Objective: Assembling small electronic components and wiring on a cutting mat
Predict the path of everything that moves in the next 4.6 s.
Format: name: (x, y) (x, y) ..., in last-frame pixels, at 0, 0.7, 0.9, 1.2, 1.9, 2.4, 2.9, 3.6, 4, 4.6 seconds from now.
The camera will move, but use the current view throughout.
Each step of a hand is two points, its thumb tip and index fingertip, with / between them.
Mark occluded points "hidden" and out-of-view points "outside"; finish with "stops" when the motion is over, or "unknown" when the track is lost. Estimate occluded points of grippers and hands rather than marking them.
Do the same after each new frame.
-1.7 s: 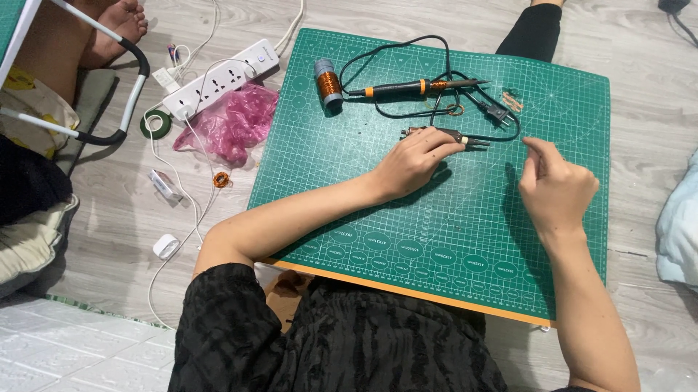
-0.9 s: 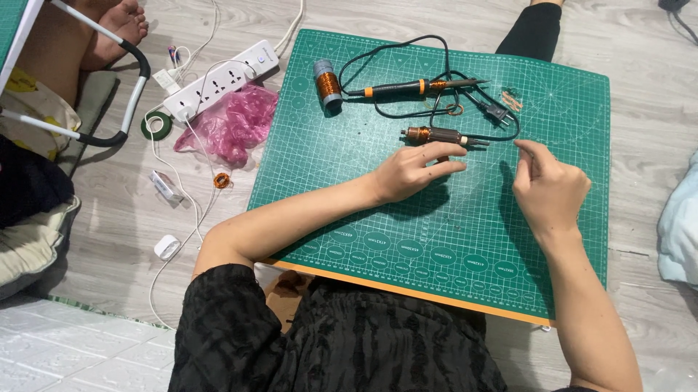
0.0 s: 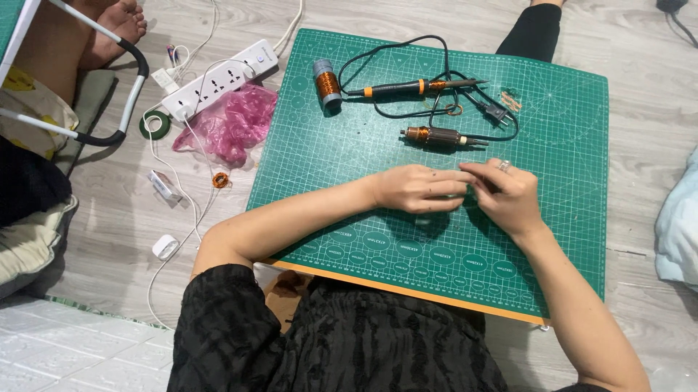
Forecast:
left hand: (455, 198)/(459, 204) (445, 164)/(463, 169) (449, 168)/(461, 167) (447, 163)/(466, 158) (444, 160)/(463, 153) (436, 155)/(462, 151) (434, 156)/(461, 154) (449, 165)/(465, 165) stops
right hand: (468, 173)/(462, 168) (509, 167)/(490, 161) (528, 158)/(507, 148) (525, 157)/(505, 149) (547, 156)/(527, 143) (570, 155)/(553, 138) (525, 157)/(545, 126) (481, 171)/(474, 181) (487, 168)/(472, 164) (506, 166)/(486, 157)

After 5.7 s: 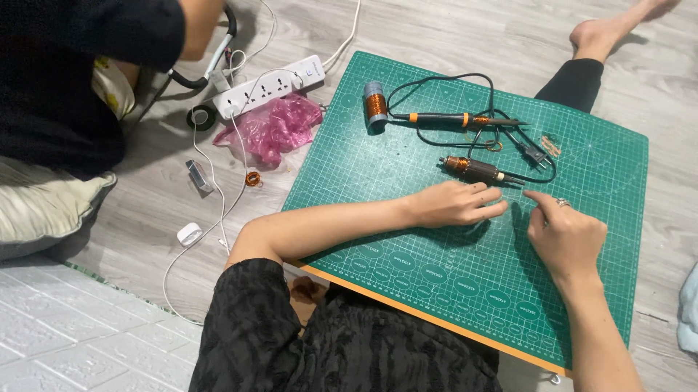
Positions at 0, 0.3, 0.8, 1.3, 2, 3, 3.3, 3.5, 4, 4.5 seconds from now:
left hand: (484, 198)/(502, 205) (479, 196)/(501, 202) (480, 192)/(499, 197) (482, 192)/(497, 197) (487, 245)/(498, 245) (487, 241)/(496, 241) (488, 237)/(498, 236) (489, 234)/(498, 236) (488, 220)/(499, 231) (488, 228)/(501, 220)
right hand: (550, 202)/(527, 195) (570, 203)/(547, 190) (574, 201)/(554, 188) (574, 202)/(556, 189) (572, 209)/(557, 197) (572, 208)/(562, 196) (570, 210)/(558, 198) (570, 211)/(559, 198) (538, 205)/(570, 171) (508, 217)/(500, 210)

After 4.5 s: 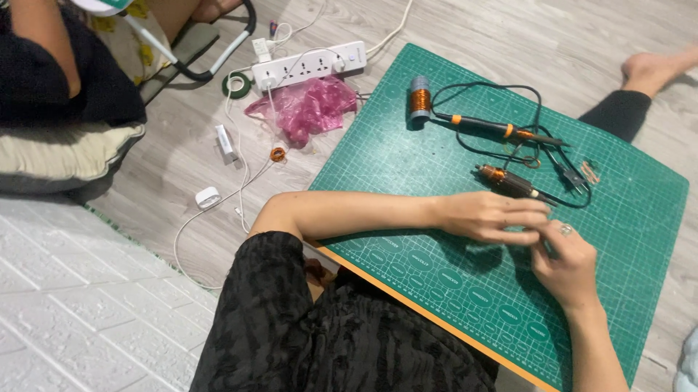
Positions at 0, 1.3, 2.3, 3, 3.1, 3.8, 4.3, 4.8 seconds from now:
left hand: (519, 240)/(534, 235) (521, 194)/(540, 201) (523, 203)/(538, 209) (527, 244)/(542, 259) (524, 254)/(537, 262) (521, 251)/(532, 249) (519, 225)/(534, 245) (521, 234)/(529, 245)
right hand: (538, 234)/(531, 226) (578, 233)/(566, 221) (607, 234)/(594, 230) (557, 239)/(566, 210) (539, 241)/(536, 217) (548, 245)/(542, 238) (571, 218)/(568, 214) (588, 219)/(581, 217)

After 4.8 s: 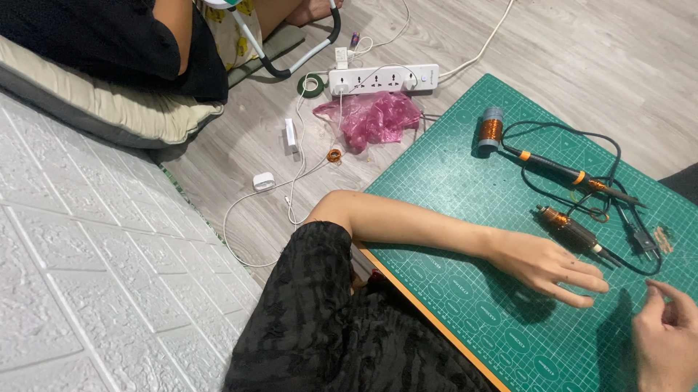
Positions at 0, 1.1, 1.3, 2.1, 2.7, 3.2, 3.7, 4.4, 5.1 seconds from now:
small copper wire coil: hidden hidden hidden (599, 266) (589, 274) (582, 281) hidden hidden hidden
left hand: (576, 286)/(584, 300) (562, 297)/(576, 308) (564, 302)/(581, 306) (575, 300)/(599, 306) (579, 286)/(590, 304) (558, 314)/(563, 315) (555, 315)/(562, 318) (553, 317)/(560, 314) (575, 286)/(591, 295)
right hand: (654, 290)/(647, 286) (595, 285)/(584, 273) (589, 295)/(589, 297) (592, 300)/(584, 294) (659, 309)/(651, 290) (657, 312)/(647, 304) (691, 324)/(694, 309) (605, 290)/(585, 270) (651, 295)/(636, 279)

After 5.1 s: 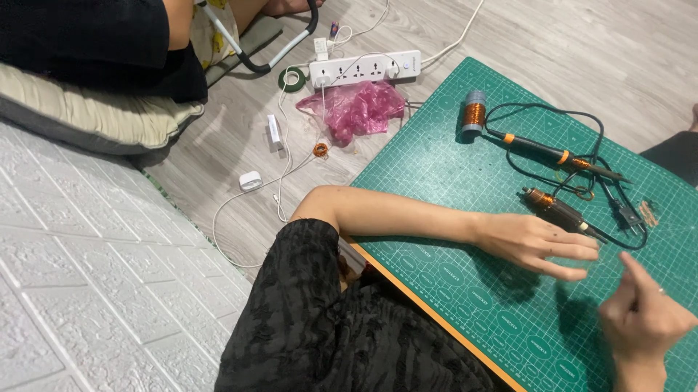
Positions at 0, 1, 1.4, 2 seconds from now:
left hand: (563, 266)/(579, 274) (557, 260)/(580, 256) (557, 240)/(587, 263) (553, 252)/(577, 260)
right hand: (637, 269)/(623, 255) (573, 276)/(559, 270) (680, 272)/(673, 254) (648, 279)/(645, 254)

